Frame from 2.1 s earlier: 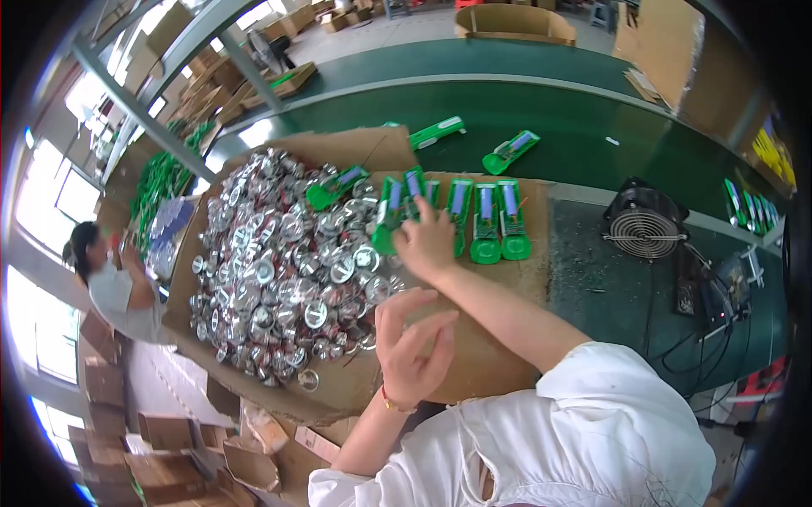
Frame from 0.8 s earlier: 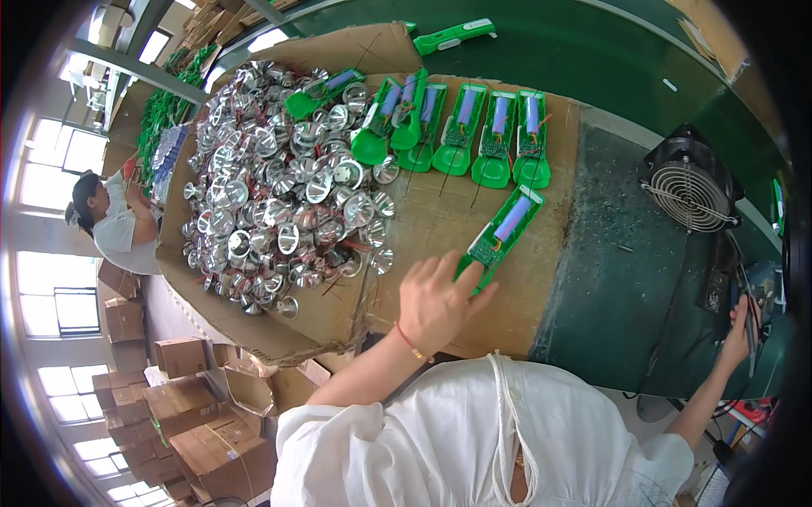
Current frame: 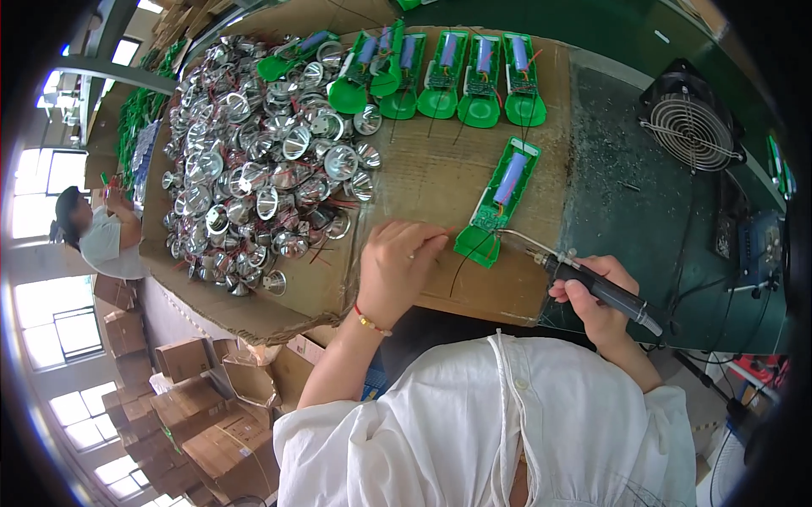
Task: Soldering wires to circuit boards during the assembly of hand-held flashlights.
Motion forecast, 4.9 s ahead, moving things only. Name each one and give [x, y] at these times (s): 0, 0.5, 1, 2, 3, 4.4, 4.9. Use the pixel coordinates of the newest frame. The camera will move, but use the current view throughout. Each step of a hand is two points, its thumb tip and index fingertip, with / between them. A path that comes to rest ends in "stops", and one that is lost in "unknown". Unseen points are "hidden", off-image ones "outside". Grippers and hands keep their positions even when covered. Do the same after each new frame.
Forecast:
soldering iron: [594, 284] [583, 281] [591, 277] [593, 274] [582, 272] [659, 251] [670, 243]
green flashlight housing with battery: [500, 203] [505, 200] [506, 199] [504, 200] [508, 196] outside [570, 13]
green flashlight housing with battery: [521, 79] [521, 79] [521, 79] [521, 79] [521, 79] [521, 79] [541, 131]
silver reflector with wires: hidden hidden hidden hidden hidden [581, 14] [524, 24]
left hand: [442, 237]/[439, 232] [476, 238]/[469, 236] [478, 237]/[471, 235] [473, 235]/[470, 235] [471, 233]/[465, 233] [555, 23]/[533, 19] [557, 155]/[556, 120]
right hand: [571, 280]/[575, 263] [565, 272]/[571, 267] [578, 263]/[582, 260] [582, 263]/[584, 257] [563, 259]/[568, 256] [651, 234]/[648, 236] [664, 228]/[660, 224]

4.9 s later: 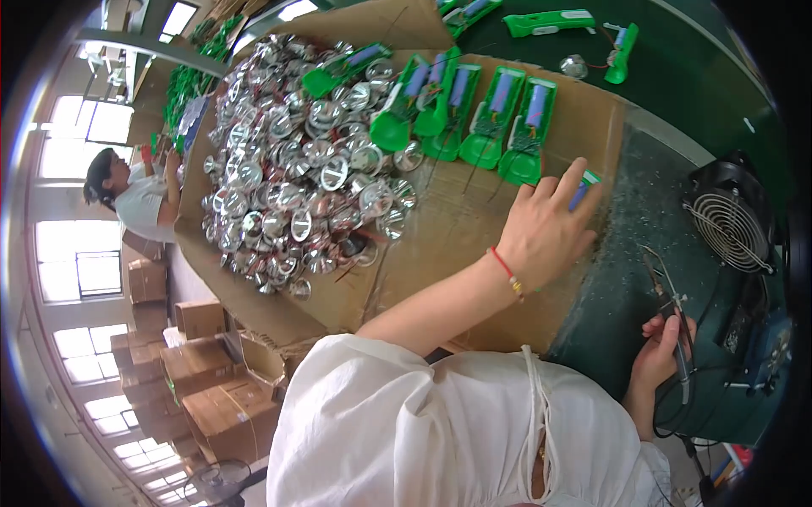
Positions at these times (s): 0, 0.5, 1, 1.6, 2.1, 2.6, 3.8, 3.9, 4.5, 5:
soldering iron: [676, 330] [661, 322] [669, 298] [642, 336] [633, 345] [617, 336] stops
green flashlight housing with battery: [574, 203] [554, 230] stops
silver reflector with wires: hidden hidden [423, 204] [423, 204] [444, 224] hidden [498, 258] stops
silver reflector with wires: hidden [393, 229] [524, 225] stops
left hand: [585, 228]/[591, 194] [412, 224]/[389, 220] [495, 255]/[479, 248] [450, 245]/[433, 226] [447, 221]/[443, 215] [526, 252]/[521, 248] [523, 265]/[522, 262] unknown
right hand: [674, 315]/[673, 308] [655, 309]/[653, 299] [669, 303]/[666, 290] [639, 322]/[641, 311] [620, 331]/[626, 322] [601, 321]/[609, 315] [607, 319]/[612, 315] [608, 320]/[613, 315] [609, 318]/[614, 312] [615, 325]/[620, 317]

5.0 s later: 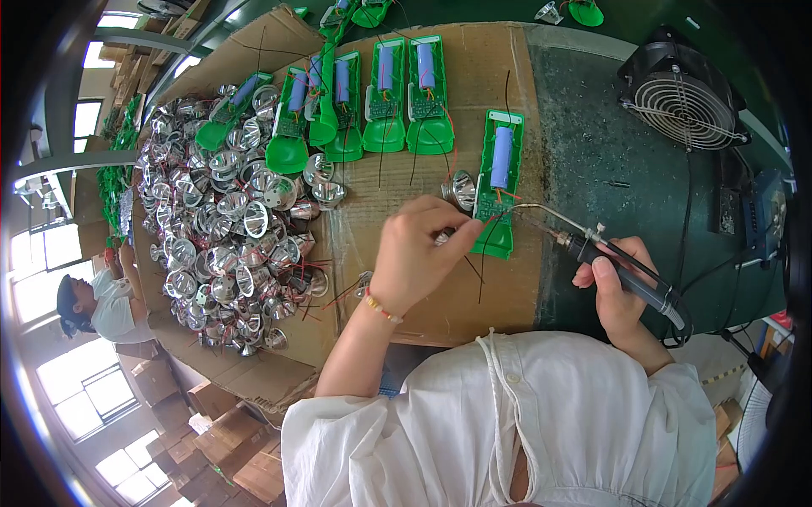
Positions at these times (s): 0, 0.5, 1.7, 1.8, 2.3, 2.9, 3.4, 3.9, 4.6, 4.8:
soldering iron: [612, 267] [608, 271] [634, 263] [638, 260] [642, 252] [643, 255] [638, 260] [638, 257] [638, 252] [636, 251]
green flashlight housing with battery: [497, 183] [495, 182] [488, 185] [485, 185] [542, 0] [570, 7] stops
green flashlight housing with battery: outside outside outside outside outside outside [485, 113] [485, 113] [496, 107] [492, 109]
silver reflector with wires: [443, 236] [439, 249] [453, 283] [453, 284] [516, 37] [541, 28] stops
small white plastic piece: hidden hidden outside outside outside outside outside outside [533, 51] [532, 58]
left hand: [463, 228]/[463, 223] [471, 244]/[465, 240] [469, 235]/[461, 234] [468, 237]/[460, 236] outside/[513, 4] outside outside outside [508, 51]/[496, 58] [510, 59]/[488, 62]
right hand: [598, 259]/[601, 248] [591, 261]/[595, 251] [617, 247]/[619, 240] [621, 246]/[623, 239] [619, 231]/[624, 229] [616, 238]/[625, 235] stops

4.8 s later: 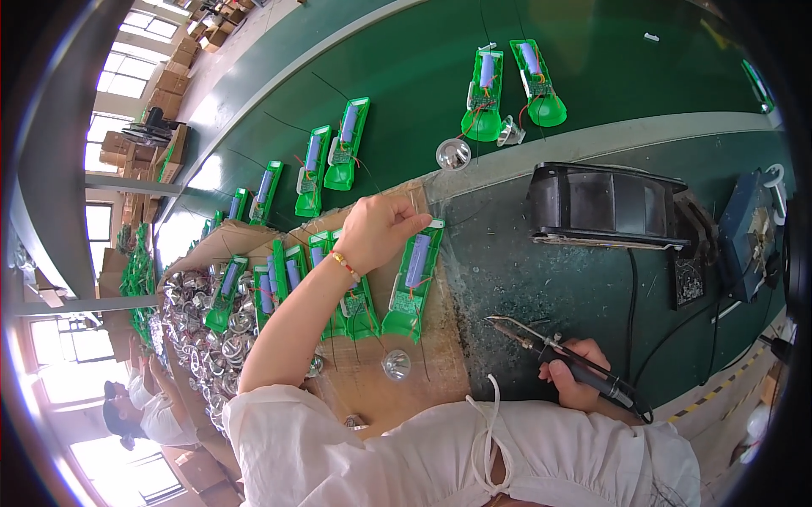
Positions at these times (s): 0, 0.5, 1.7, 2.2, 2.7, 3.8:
soldering iron: [574, 364] [572, 373] [564, 376] [563, 375] [603, 358] [600, 366]
green flashlight housing with battery: [537, 82] [537, 82] [537, 82] [537, 82] [537, 82] [565, 78]
small white plastic piece: [487, 47] [487, 47] [510, 5] [509, 22] [521, 30] [556, 32]
left hand: [424, 218]/[407, 226] [445, 53]/[432, 51] [490, 8]/outside [501, 30]/[499, 16] [510, 20]/[507, 20] [544, 29]/[528, 34]
right hand: [550, 362]/[562, 351] [538, 366]/[554, 355] [531, 370]/[546, 354] [528, 370]/[546, 358] [582, 353]/[591, 341] [573, 359]/[587, 342]

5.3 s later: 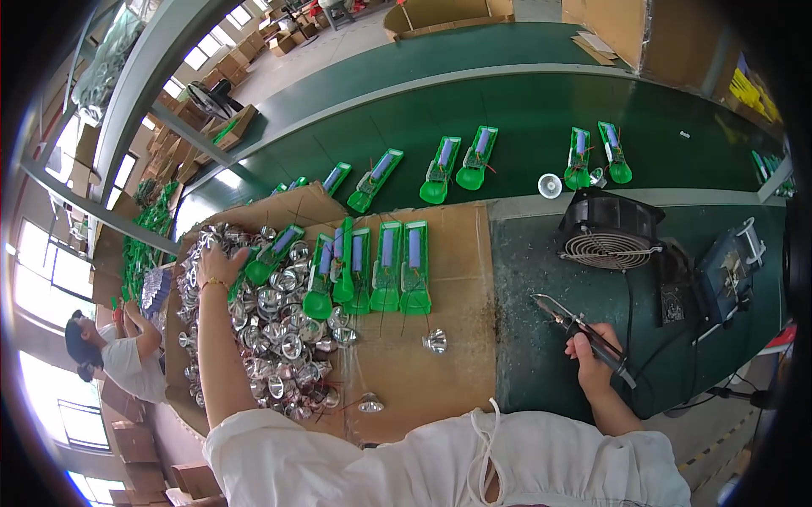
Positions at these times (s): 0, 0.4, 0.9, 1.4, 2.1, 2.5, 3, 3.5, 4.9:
soldering iron: [590, 338] [584, 340] [575, 337] [601, 321] [599, 335] [590, 350] [572, 355] [575, 344] [572, 359]
green flashlight housing with battery: [415, 266] [415, 266] [415, 266] [415, 266] [415, 266] [423, 264] [424, 264] [433, 251] [438, 306]
green flashlight housing with battery: [440, 170] [445, 157] [341, 209] [238, 274] stops
green flashlight housing with battery: hidden hidden [309, 185] [206, 289] [205, 302] stops
left hand: [242, 249]/[216, 248] [472, 178]/[454, 163] [302, 212]/[305, 211] [219, 287]/[217, 286] [407, 294]/[391, 296] [442, 317]/[435, 327] [409, 315]/[406, 314] [434, 291]/[429, 300] [458, 349]/[447, 357]
right hand: [580, 333]/[584, 330] [566, 337]/[572, 330] [558, 326]/[558, 324] [593, 313]/[592, 311] [586, 327]/[587, 319] [579, 343]/[581, 335] [552, 347]/[555, 342] [559, 335]/[559, 331] [557, 352]/[559, 345]

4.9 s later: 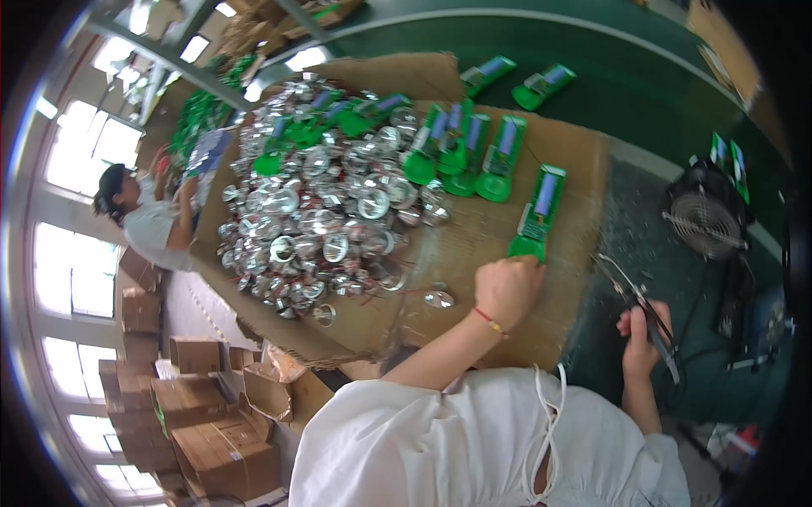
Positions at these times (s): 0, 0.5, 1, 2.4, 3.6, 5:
soldering iron: [647, 319] [633, 328] [628, 321] [614, 294] [616, 299] [657, 308]
green flashlight housing with battery: [538, 213] [538, 218] [538, 218] [544, 218] [545, 218] [636, 104]
green flashlight housing with battery: [543, 86] [543, 86] [543, 86] [543, 86] [543, 86] [595, 122]
silver reflector with wires: hidden [493, 315] hidden hidden [512, 292] [621, 134]
left hand: [543, 267]/[528, 272] [505, 286]/[503, 275] [511, 305]/[510, 299] [522, 239]/[516, 244] [528, 247]/[522, 250] [582, 150]/[578, 119]
right hand: [637, 306]/[639, 301] [625, 316]/[630, 308] [611, 308]/[616, 301] [600, 281]/[604, 279] [602, 285]/[606, 283] [650, 290]/[649, 290]

